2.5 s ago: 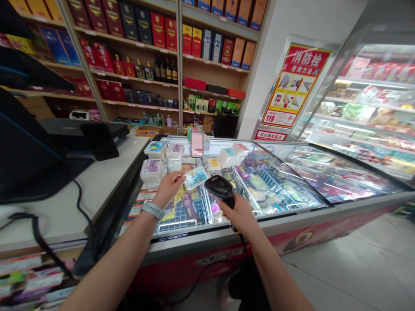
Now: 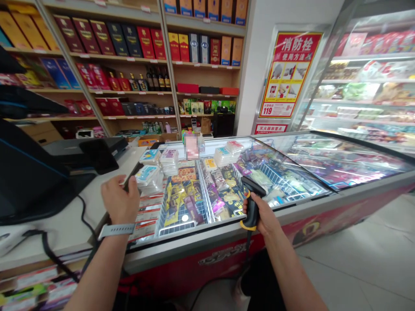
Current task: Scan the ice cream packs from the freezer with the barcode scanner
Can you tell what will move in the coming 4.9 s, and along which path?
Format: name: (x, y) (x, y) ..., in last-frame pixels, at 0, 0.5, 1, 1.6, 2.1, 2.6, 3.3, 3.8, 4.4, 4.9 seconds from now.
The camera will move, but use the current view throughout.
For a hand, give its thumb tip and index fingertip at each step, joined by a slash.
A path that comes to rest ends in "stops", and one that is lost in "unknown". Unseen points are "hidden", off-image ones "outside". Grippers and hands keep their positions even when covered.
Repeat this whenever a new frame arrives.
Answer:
black barcode scanner: (252, 200) (253, 200) (253, 202) (244, 199) (217, 191) (217, 192) (251, 201) stops
clear pack with yellow label: (210, 164) (210, 164) (211, 162) (195, 176) (192, 172) (192, 172) (170, 166) (145, 172) stops
left hand: (135, 178)/(128, 177) (211, 167)/(202, 169) (219, 166)/(207, 162) (193, 186)/(191, 170) (188, 184)/(186, 168) (188, 184)/(186, 168) (173, 176)/(162, 164) (151, 177)/(133, 168) (178, 209)/(181, 201) unknown
right hand: (250, 193)/(247, 195) (252, 192)/(247, 195) (252, 193)/(247, 196) (238, 192)/(236, 196) (211, 198)/(216, 200) (210, 197)/(215, 199) (247, 194)/(244, 196) stops

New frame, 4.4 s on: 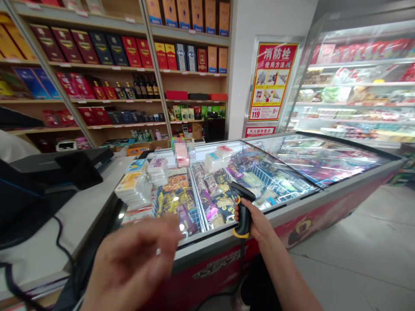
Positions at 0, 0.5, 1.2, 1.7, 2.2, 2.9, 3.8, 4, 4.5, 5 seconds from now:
black barcode scanner: (243, 206) (243, 206) (243, 207) (242, 208) (241, 211) (211, 207) (218, 207) (220, 206) (237, 211) (247, 211)
clear pack with blue label: (213, 157) (213, 157) (213, 157) (213, 155) (203, 165) (183, 187) (168, 194) (170, 196) (161, 191) (167, 189)
right hand: (241, 199)/(238, 201) (240, 199)/(237, 201) (241, 199)/(237, 201) (241, 199)/(236, 201) (237, 201)/(234, 204) (206, 216)/(210, 214) (212, 216)/(217, 219) (213, 216)/(218, 218) (228, 209)/(231, 213) (243, 202)/(242, 210)

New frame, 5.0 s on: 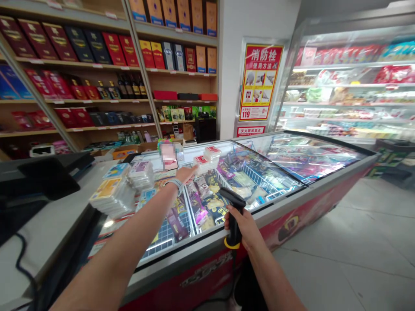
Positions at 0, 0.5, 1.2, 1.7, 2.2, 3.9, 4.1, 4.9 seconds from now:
black barcode scanner: (233, 213) (234, 215) (198, 216) (198, 217) (203, 215) (238, 211) (238, 212) (225, 212)
clear pack with red label: (201, 161) (191, 171) (170, 194) (170, 193) (155, 192) (145, 196) stops
clear pack with yellow label: hidden hidden (201, 162) (201, 162) (201, 162) (201, 162) (201, 161) (182, 186)
right hand: (228, 205)/(228, 212) (228, 206)/(227, 214) (192, 225)/(197, 222) (191, 225)/(195, 223) (195, 221)/(201, 227) (233, 204)/(231, 209) (234, 203)/(232, 209) (216, 215)/(221, 219)

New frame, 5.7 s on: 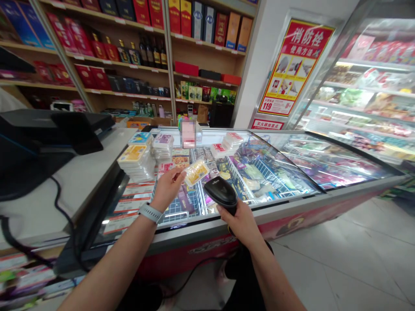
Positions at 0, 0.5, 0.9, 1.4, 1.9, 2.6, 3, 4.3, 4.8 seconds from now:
black barcode scanner: (223, 196) (215, 194) (210, 193) (239, 183) (217, 190) (215, 190) (217, 194) (262, 207) (258, 196)
clear pack with yellow label: (196, 172) (196, 172) (195, 172) (195, 172) (194, 171) (186, 166) (171, 169) stops
clear pack with red label: (219, 149) (219, 149) (219, 149) (219, 149) (219, 149) (219, 149) (219, 149) hidden (206, 156)
left hand: (186, 174)/(187, 174) (186, 173)/(187, 173) (187, 174)/(186, 173) (187, 174)/(186, 174) (185, 174)/(185, 173) (179, 169)/(178, 172) (167, 174)/(166, 178) unknown
right hand: (219, 206)/(219, 202) (219, 209)/(220, 200) (214, 208)/(215, 196) (235, 195)/(235, 190) (221, 206)/(221, 197) (219, 207)/(219, 199) (226, 210)/(225, 195) (262, 206)/(255, 204) (254, 203)/(250, 200)

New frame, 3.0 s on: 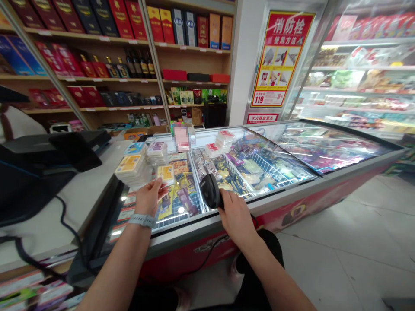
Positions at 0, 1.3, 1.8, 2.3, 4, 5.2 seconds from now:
black barcode scanner: (211, 192) (255, 198) (250, 188) (196, 189) (198, 194) (221, 191)
clear pack with red label: (213, 148) hidden (198, 157) (169, 172) hidden (158, 171)
right hand: (221, 206)/(219, 192) (254, 197)/(249, 196) (245, 196)/(244, 193) (207, 203)/(201, 191) (209, 209)/(204, 197) (230, 206)/(227, 193)

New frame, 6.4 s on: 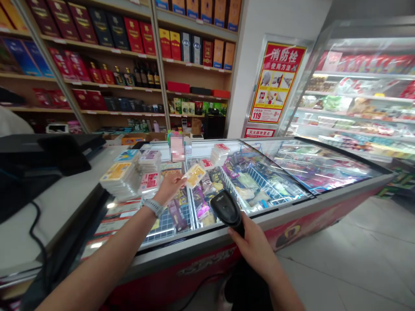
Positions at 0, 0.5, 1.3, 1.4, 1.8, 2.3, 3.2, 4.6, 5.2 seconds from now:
black barcode scanner: (228, 212) (203, 217) (204, 215) (204, 215) (204, 216) (204, 217) (246, 214) (234, 223) (196, 222)
clear pack with yellow label: (194, 175) (182, 186) (161, 176) (156, 175) (149, 179) stops
clear pack with red label: (207, 163) (207, 163) (207, 163) (207, 163) (207, 163) (207, 163) (207, 163) (194, 177) (172, 190)
left hand: (189, 177)/(188, 180) (171, 191)/(171, 188) (152, 182)/(152, 186) (149, 182)/(147, 186) (146, 182)/(143, 190) (138, 182)/(143, 198) (216, 167)/(202, 161) (199, 184)/(191, 177) (170, 202)/(163, 186)
right hand: (232, 228)/(231, 219) (209, 234)/(205, 222) (209, 233)/(207, 220) (208, 233)/(206, 221) (208, 234)/(206, 222) (209, 235)/(208, 225) (249, 230)/(245, 219) (238, 240)/(234, 225) (201, 243)/(197, 228)

